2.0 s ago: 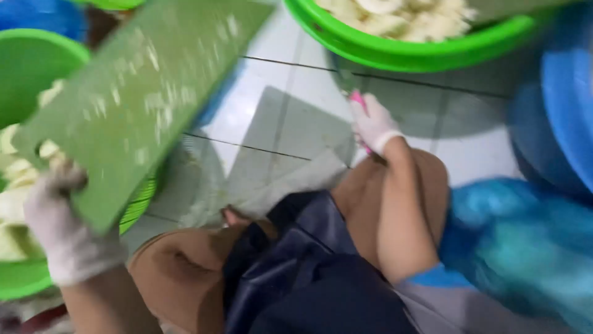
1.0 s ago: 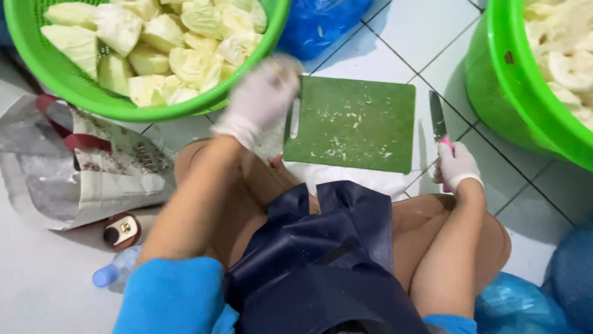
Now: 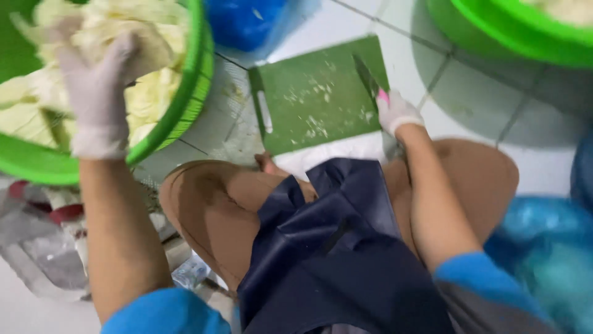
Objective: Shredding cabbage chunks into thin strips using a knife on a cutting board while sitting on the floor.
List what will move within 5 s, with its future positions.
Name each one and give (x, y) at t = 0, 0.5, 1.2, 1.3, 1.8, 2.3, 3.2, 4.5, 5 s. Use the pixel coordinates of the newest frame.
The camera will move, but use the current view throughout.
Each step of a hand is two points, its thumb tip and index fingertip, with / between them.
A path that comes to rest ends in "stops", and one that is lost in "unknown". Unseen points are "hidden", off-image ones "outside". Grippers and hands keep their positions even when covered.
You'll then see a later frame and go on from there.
pink-handled knife: (376, 89) (374, 76) (314, 111) (315, 105) (316, 105) (314, 98) (312, 104) stops
cabbage chunk: (128, 42) (294, 103) (300, 84) (302, 86) (299, 84) (300, 86) (298, 93) (296, 96) (286, 95)
left hand: (128, 41)/(86, 18) (290, 95)/(275, 98) (298, 74)/(291, 72) (302, 77)/(292, 73) (299, 76)/(290, 71) (299, 79)/(289, 76) (291, 78)/(284, 81) (289, 81)/(282, 78) (266, 84)/(263, 86)
right hand: (382, 99)/(389, 101) (371, 90)/(381, 92) (325, 132)/(327, 135) (324, 122)/(326, 125) (327, 111)/(325, 131) (322, 114)/(328, 119) (319, 122)/(328, 125) (320, 127)/(326, 129) (319, 120)/(325, 121)

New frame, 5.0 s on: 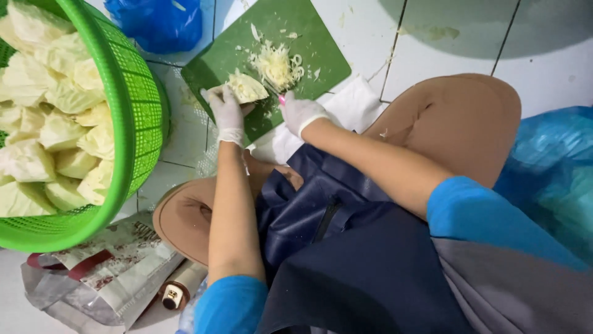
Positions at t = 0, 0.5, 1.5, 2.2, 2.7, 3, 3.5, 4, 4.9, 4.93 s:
pink-handled knife: (273, 90) (268, 90) (265, 89) (258, 92) (262, 88) (263, 95) (263, 95) (258, 94) stops
cabbage chunk: (246, 88) (247, 79) (249, 81) (242, 85) (248, 91) (248, 92) (247, 91) (245, 92) (247, 100) (248, 101)
left hand: (218, 85)/(218, 87) (237, 74)/(231, 66) (237, 68)/(232, 72) (227, 76)/(227, 84) (230, 81)/(236, 88) (232, 90)/(231, 95) (244, 95)/(237, 88) (239, 92)/(236, 88) (233, 100)/(236, 103) (242, 107)/(237, 105)
right hand: (284, 107)/(293, 104) (289, 105)/(292, 111) (278, 107)/(289, 108) (270, 110)/(283, 110) (276, 107)/(285, 104) (273, 110)/(284, 107) (281, 107)/(282, 104) (272, 108)/(280, 108) stops

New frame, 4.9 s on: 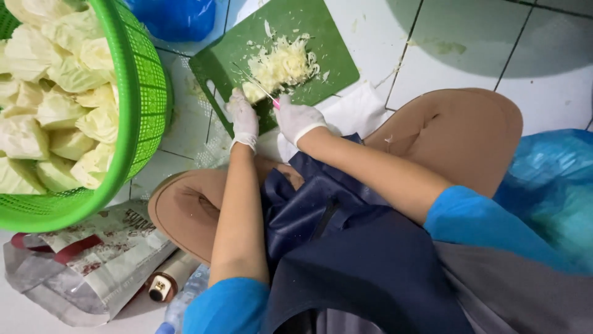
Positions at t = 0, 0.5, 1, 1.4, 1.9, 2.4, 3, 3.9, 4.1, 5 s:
cabbage chunk: (253, 92) (257, 92) (251, 86) (251, 88) (252, 95) (251, 86) (251, 89) (254, 84) (250, 89) (217, 74)
left hand: (246, 98)/(241, 95) (256, 96)/(245, 91) (227, 87)/(243, 90) (247, 94)/(244, 89) (247, 90)/(244, 95) (246, 80)/(246, 86) (247, 87)/(248, 93) (259, 88)/(251, 90) (243, 91)/(245, 96) (199, 71)/(212, 74)
right hand: (278, 109)/(289, 109) (284, 110)/(290, 106) (278, 109)/(285, 103) (279, 109)/(284, 106) (281, 116)/(283, 108) (284, 110)/(283, 103) (278, 106)/(284, 104) (275, 104)/(283, 101) (273, 96)/(283, 95) (270, 101)/(281, 102)

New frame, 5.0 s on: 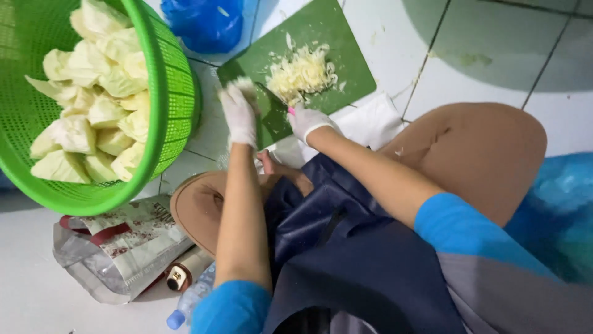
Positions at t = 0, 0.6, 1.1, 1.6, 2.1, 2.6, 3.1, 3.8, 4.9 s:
pink-handled knife: (281, 103) (273, 107) (282, 101) (290, 119) (295, 90) (291, 102) (291, 99) (294, 103) (285, 104)
cabbage chunk: hidden hidden (139, 61) (40, 79) (264, 105) (277, 98) (282, 99) (285, 100) (270, 98)
left hand: (226, 83)/(238, 86) (121, 45)/(106, 30) (155, 71)/(110, 72) (36, 79)/(35, 80) (250, 96)/(263, 97) (283, 90)/(260, 97) (272, 82)/(261, 88) (266, 76)/(260, 79) (257, 91)/(250, 83)
right hand: (289, 113)/(300, 115) (283, 120)/(296, 115) (291, 113)/(305, 115) (299, 127)/(311, 126) (306, 106)/(319, 106) (300, 116)/(310, 115) (302, 116)/(309, 114) (304, 116)/(310, 115) (306, 127)/(307, 126)

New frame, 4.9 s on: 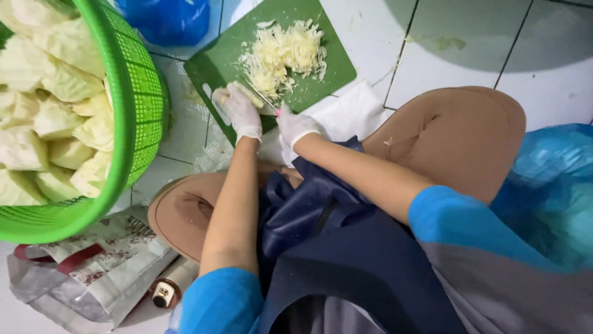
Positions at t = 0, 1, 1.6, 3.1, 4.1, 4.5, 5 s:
left hand: (235, 89)/(226, 81) (250, 82)/(238, 76) (247, 90)/(234, 85) (235, 88)/(228, 90) (232, 76)/(213, 77) (231, 71)/(238, 81) (235, 78)/(238, 88)
right hand: (290, 124)/(291, 123) (287, 107)/(288, 106) (278, 114)/(287, 114) (283, 114)/(290, 111) (282, 134)/(291, 126) (288, 118)/(286, 119) (285, 128)/(292, 123)

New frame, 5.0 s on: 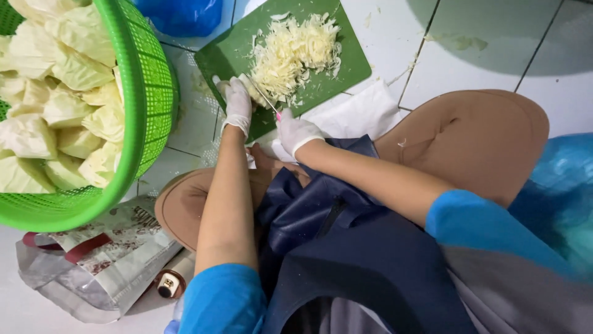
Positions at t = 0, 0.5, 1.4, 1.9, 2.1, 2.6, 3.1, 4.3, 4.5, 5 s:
pink-handled knife: (267, 101) (272, 106) (276, 99) (273, 99) (272, 94) (269, 99) (269, 92) (264, 94) (270, 101) (266, 85)
cabbage chunk: (249, 90) (245, 87) (258, 99) (257, 96) (258, 94) (259, 92) stops
left hand: (234, 74)/(238, 83) (229, 83)/(224, 81) (244, 95)/(237, 85) (241, 82)/(242, 81) (248, 83)/(244, 81) (250, 77)/(248, 81) (250, 75)/(249, 80) (241, 82)/(242, 83) (244, 81)/(246, 84) (241, 85)/(235, 89)
right hand: (285, 127)/(291, 122) (286, 132)/(291, 120) (292, 112)/(293, 107) (297, 113)/(295, 111) (282, 99)/(296, 108) (289, 106)/(295, 118) (289, 112)/(290, 109) (277, 110)/(291, 105) (283, 115)/(292, 112) (277, 104)/(291, 100)

